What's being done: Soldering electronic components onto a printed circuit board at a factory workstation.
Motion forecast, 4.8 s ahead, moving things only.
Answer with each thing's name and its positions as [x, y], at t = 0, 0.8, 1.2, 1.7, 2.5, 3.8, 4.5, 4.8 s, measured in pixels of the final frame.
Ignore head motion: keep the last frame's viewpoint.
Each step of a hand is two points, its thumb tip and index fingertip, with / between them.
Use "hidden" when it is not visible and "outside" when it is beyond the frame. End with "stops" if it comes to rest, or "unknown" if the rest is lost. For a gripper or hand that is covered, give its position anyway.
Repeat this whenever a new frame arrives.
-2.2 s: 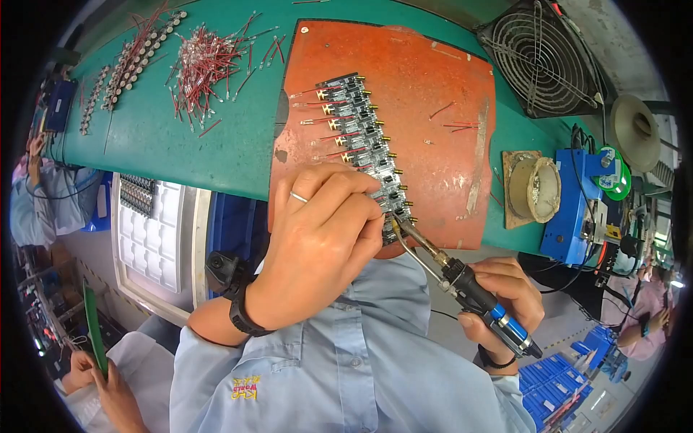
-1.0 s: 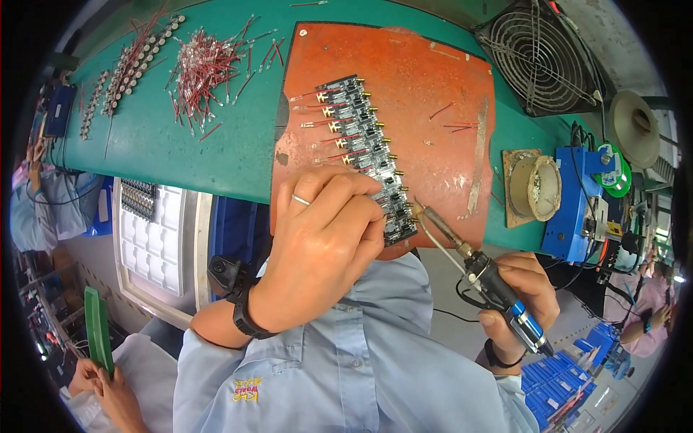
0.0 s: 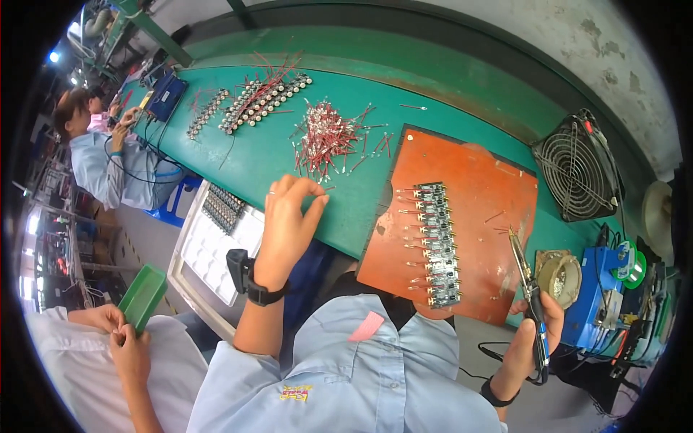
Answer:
black and blue soldering iron: [533, 300] [543, 333] [551, 341] [551, 346] [547, 334] [540, 311] [547, 311] [545, 301]
small bunch of short red wires: [500, 225] [500, 225] [507, 225] [515, 211] [490, 236] [124, 337] [137, 303] [137, 303]
left hand: [321, 198]/[316, 194] [495, 225]/[492, 211] [488, 221]/[486, 215] [496, 213]/[493, 207] [473, 229]/[474, 224] [130, 323]/[130, 327] [151, 304]/[151, 301] [124, 293]/[126, 288]
right hand: [527, 324]/[542, 292] [537, 350]/[550, 326] [544, 357]/[557, 334] [545, 362]/[558, 340] [539, 353]/[554, 330] [537, 331]/[548, 304] [543, 326]/[555, 298] [540, 327]/[553, 295]

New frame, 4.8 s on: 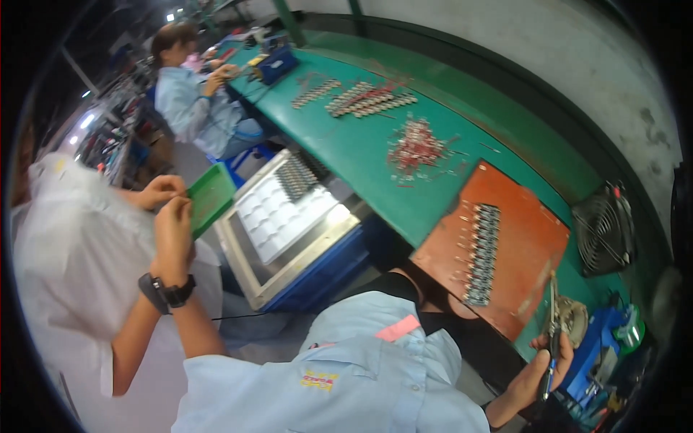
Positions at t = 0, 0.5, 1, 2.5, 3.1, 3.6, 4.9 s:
black and blue soldering iron: [554, 333] [555, 328] [546, 320] [536, 310] [509, 307] [502, 316] [502, 316]
red wire with small LED: [406, 186] [406, 186] hidden hidden [466, 293] [472, 323] [468, 324]
left hand: [184, 203]/[187, 201] [186, 189]/[185, 183] [405, 193]/[406, 186] [436, 177]/[431, 174] [447, 292]/[454, 285] [459, 326]/[465, 322] [452, 328]/[457, 320]
right hand: [545, 354]/[562, 332] [548, 346]/[565, 326] [538, 339]/[556, 320] [524, 328]/[543, 316] [495, 323]/[518, 303] [473, 332]/[500, 313] [473, 341]/[500, 320]

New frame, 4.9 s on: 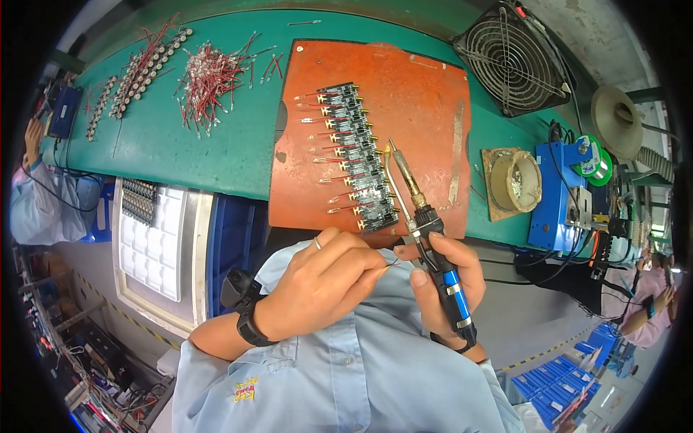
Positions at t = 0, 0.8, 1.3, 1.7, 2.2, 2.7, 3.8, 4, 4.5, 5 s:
black and blue soldering iron: [431, 232] [448, 285] [443, 282] [445, 281] [515, 251] [548, 222] [586, 212] stops
red wire with small LED: [391, 263] [375, 220] hidden hidden hidden hidden hidden hidden hidden hidden
left hand: [375, 270]/[374, 263] [357, 225]/[359, 219] [356, 226]/[360, 218] [354, 224]/[358, 219] [358, 228]/[359, 223] [356, 228]/[357, 223] [341, 215]/[339, 211] [351, 221]/[352, 214] [282, 251]/[283, 249] [313, 236]/[312, 235]
right hand: [411, 277]/[431, 234] [439, 324]/[464, 284] [434, 320]/[459, 280] [437, 325]/[467, 282] [517, 287]/[524, 249] [555, 275]/[549, 230] [566, 217]/[553, 179] [549, 272]/[532, 240] [452, 290]/[445, 283] [565, 265]/[578, 263]

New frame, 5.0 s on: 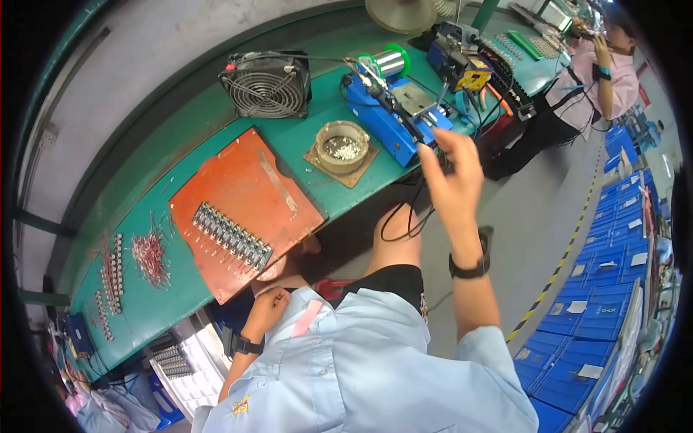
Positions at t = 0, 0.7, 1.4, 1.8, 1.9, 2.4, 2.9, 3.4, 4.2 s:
black and blue soldering iron: [395, 108] [388, 100] [380, 111] [380, 111] [380, 111] hidden hidden hidden hidden
red plastic stool: [334, 289] [334, 289] [334, 289] [334, 289] [334, 289] [334, 289] [358, 327] [367, 325] [367, 325]
left hand: [286, 300]/[286, 299] [294, 288]/[294, 291] [238, 316]/[233, 311] [336, 405]/[331, 403] [361, 410]/[358, 409] [375, 380]/[370, 381] [354, 395]/[351, 395] [342, 363]/[340, 365] [344, 377]/[342, 377]
right hand: [431, 150]/[441, 135] [412, 137]/[414, 114] [521, 155]/[516, 150] [506, 202]/[504, 206] [500, 214]/[499, 218] [386, 293]/[385, 294] [320, 295]/[323, 294] [310, 234]/[310, 230] [278, 273]/[277, 269]

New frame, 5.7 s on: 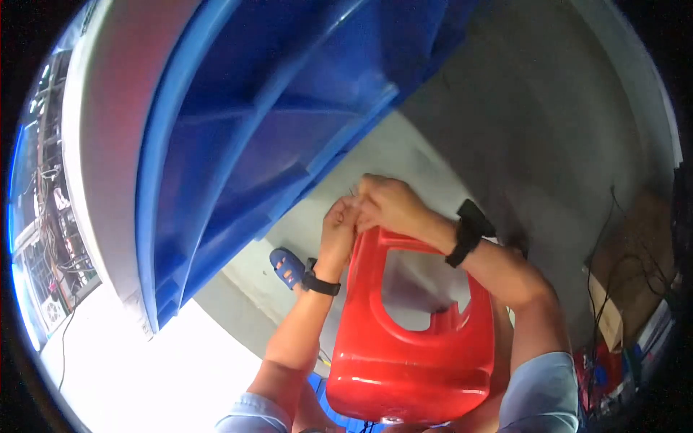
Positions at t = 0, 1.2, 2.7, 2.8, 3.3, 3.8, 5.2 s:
red plastic stool: [414, 341] [414, 341] [396, 351] [400, 351] [397, 356] [380, 340] [406, 351]
short thin red wire: [353, 197] [495, 223] hidden hidden hidden hidden hidden
left hand: [353, 204]/[362, 203] [287, 291]/[298, 293] [88, 367]/[84, 346] [151, 380]/[152, 369] [264, 357]/[268, 351] [338, 187]/[335, 185] [106, 409]/[105, 400]
right hand: [367, 200]/[369, 194] [494, 251]/[497, 267] [446, 332]/[454, 318] [443, 323]/[453, 309] [440, 314]/[447, 308] [402, 330]/[408, 312] [500, 289]/[509, 286]

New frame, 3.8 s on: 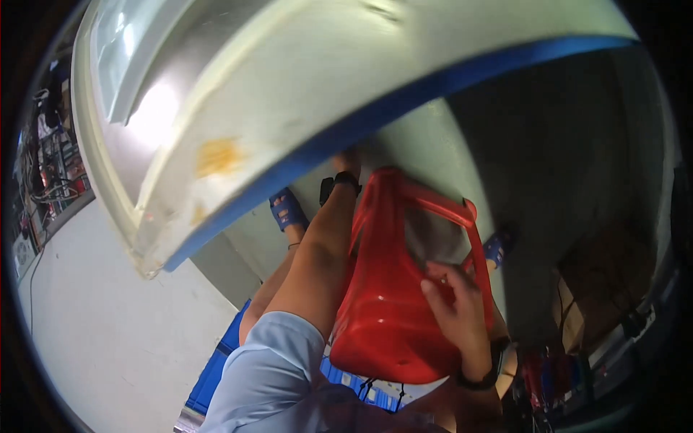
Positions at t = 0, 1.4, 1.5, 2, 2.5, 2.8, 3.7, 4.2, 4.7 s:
red plastic stool: [406, 292] [434, 304] [454, 319] [493, 332] stops
left hand: [353, 137]/[350, 135] [81, 386]/[78, 374] unknown
right hand: [430, 283]/[437, 266] [515, 259]/[520, 258] [504, 324]/[511, 318] unknown

